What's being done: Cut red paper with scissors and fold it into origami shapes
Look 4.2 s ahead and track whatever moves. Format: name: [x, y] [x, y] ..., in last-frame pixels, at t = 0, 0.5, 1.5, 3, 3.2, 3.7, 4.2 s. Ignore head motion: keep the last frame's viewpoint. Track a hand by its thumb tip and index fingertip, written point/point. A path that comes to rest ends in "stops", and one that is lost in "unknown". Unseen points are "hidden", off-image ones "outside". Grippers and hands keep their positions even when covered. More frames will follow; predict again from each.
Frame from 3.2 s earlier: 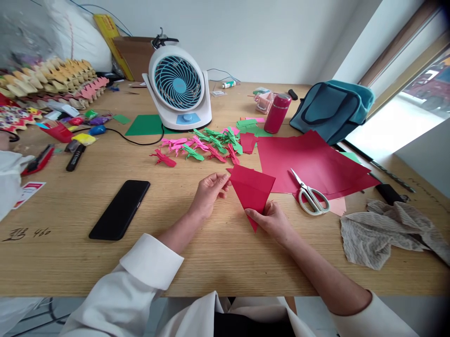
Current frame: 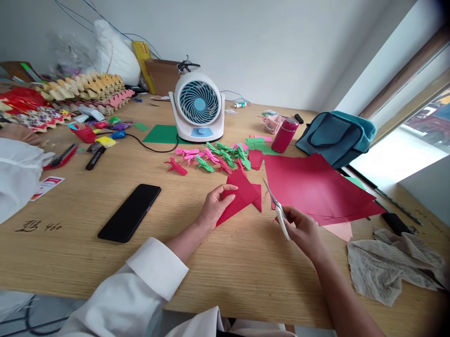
white-handled scissors: [279, 213] [276, 223] [267, 232] stops
left hand: [236, 196]/[237, 190] [232, 190]/[230, 181] [238, 197]/[238, 185] [238, 197]/[238, 184] [239, 196]/[226, 173] [241, 197]/[237, 194] [239, 195]/[236, 193]
right hand: [275, 216]/[274, 212] [275, 225]/[268, 230] [261, 235]/[261, 242] stops

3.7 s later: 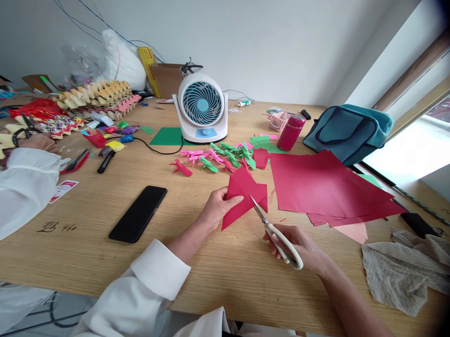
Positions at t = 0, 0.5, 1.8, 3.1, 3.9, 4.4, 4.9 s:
left hand: [246, 198]/[242, 195] [244, 196]/[241, 193] [246, 198]/[243, 194] [245, 196]/[241, 193] [239, 189]/[237, 195] [233, 185]/[234, 196] [237, 191]/[240, 187]

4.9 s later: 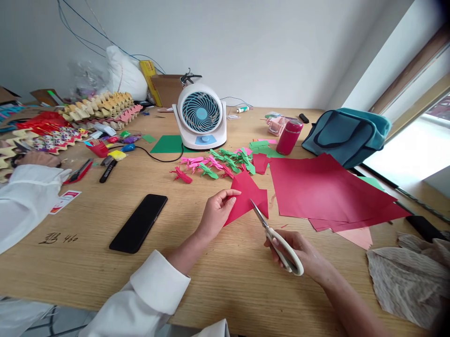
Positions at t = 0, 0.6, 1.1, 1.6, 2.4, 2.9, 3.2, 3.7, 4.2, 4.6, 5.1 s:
left hand: [237, 198]/[240, 194] [242, 204]/[243, 189] [241, 205]/[244, 189] [243, 206]/[246, 189] [242, 206]/[245, 186] [242, 208]/[243, 185] [242, 208]/[243, 185] [242, 208]/[243, 186] [242, 207]/[242, 185] [242, 207]/[242, 185] [240, 198]/[230, 176]

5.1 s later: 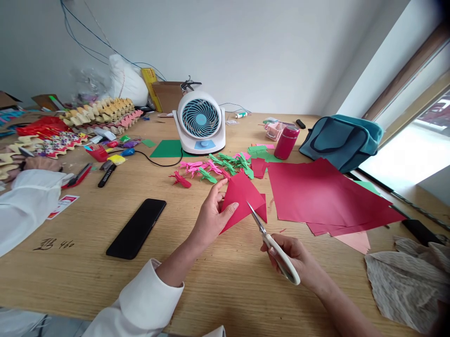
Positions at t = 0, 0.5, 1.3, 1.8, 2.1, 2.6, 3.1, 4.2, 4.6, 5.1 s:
folded red paper piece: [241, 198] [241, 200] [244, 207] [244, 207] [243, 206] [243, 209] [246, 215] stops
left hand: [239, 202]/[229, 180] [238, 203]/[227, 182] [244, 210]/[239, 191] [246, 209]/[240, 191] [239, 201]/[234, 210] [241, 203]/[229, 215] [244, 208]/[232, 220] stops

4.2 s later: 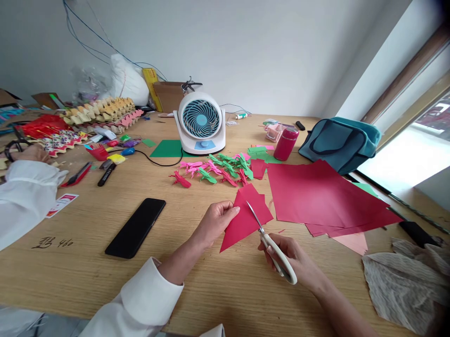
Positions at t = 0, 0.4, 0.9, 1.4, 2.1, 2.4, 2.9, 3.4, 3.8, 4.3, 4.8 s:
folded red paper piece: [245, 214] [245, 215] [245, 215] [243, 217] [246, 224] [247, 225] [247, 225] [244, 229] [244, 235] [244, 238] [242, 241]
right hand: [263, 246]/[262, 254] [263, 247]/[263, 254] [264, 246]/[265, 255] [262, 247]/[263, 257] [263, 246]/[267, 257] [262, 246]/[265, 256] [262, 247]/[266, 257] [259, 250]/[263, 258] [258, 248]/[265, 260] stops

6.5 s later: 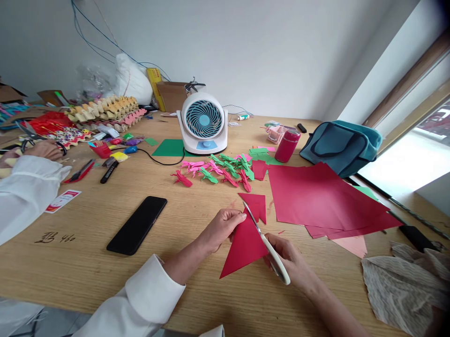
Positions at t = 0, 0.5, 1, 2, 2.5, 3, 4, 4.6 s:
folded red paper piece: [245, 244] [245, 245] [245, 245] [239, 227] [234, 219] [236, 216] [245, 209] [248, 208]
white-handled scissors: [267, 245] [267, 244] [267, 244] [269, 237] [307, 211] [315, 220] [320, 225] [320, 225]
left hand: [249, 215]/[240, 229] [249, 215]/[240, 229] [249, 216]/[241, 230] [240, 205]/[231, 217] [232, 207]/[229, 209] [234, 203]/[230, 204] [238, 204]/[230, 210] [231, 198]/[227, 205]
right hand: [259, 249]/[266, 259] [260, 251]/[265, 258] [260, 247]/[266, 258] [263, 239]/[268, 250] [305, 221]/[311, 221] [316, 222]/[322, 221] [248, 226]/[257, 238] [250, 226]/[259, 236]

